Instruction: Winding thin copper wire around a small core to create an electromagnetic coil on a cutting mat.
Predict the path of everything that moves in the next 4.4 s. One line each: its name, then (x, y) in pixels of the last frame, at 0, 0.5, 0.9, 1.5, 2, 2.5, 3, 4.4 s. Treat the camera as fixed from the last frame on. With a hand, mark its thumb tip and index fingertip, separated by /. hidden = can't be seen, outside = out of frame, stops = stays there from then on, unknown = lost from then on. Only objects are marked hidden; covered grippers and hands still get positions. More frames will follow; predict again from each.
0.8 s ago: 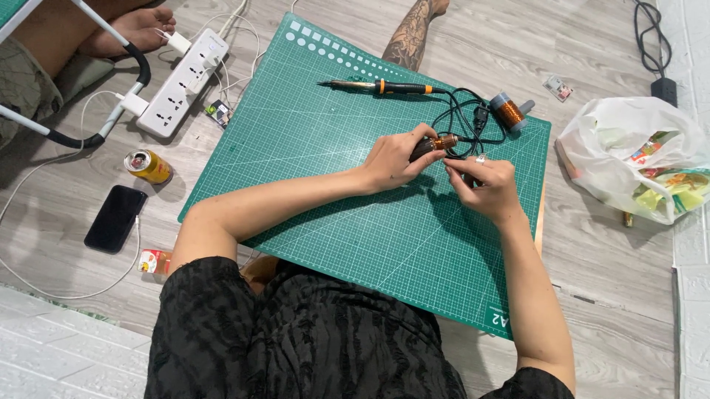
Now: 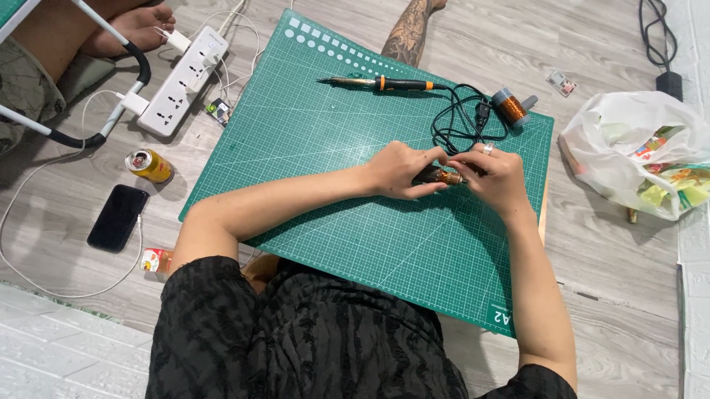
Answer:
dark-handled core wound with copper wire: (435, 175) (433, 163) (436, 151) (437, 167) (437, 177) (435, 164) (437, 162) (441, 180)
left hand: (444, 185)/(442, 163) (445, 179)/(440, 153) (445, 162)/(436, 143) (445, 177)/(442, 161) (443, 186)/(444, 168) (441, 172)/(442, 153) (440, 168)/(442, 152) (446, 191)/(452, 170)
right hand: (453, 157)/(455, 161) (451, 158)/(455, 164) (453, 165)/(449, 165) (458, 168)/(449, 161) (453, 160)/(461, 159) (451, 163)/(455, 165) (461, 165)/(450, 161) (443, 177)/(444, 173)

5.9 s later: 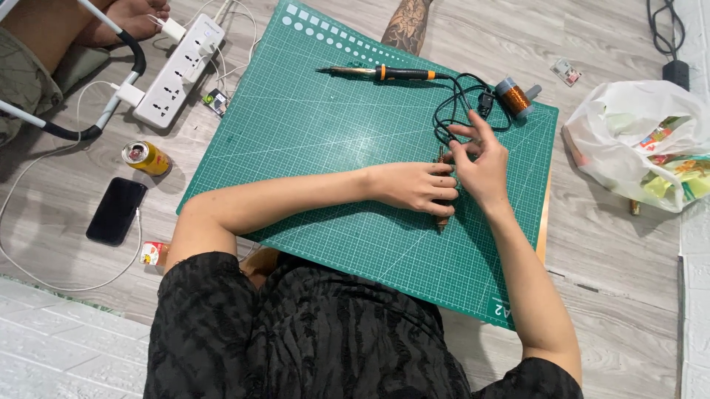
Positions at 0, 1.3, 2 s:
right hand: (455, 143)/(472, 110) (470, 137)/(525, 98) (523, 126)/(561, 99)

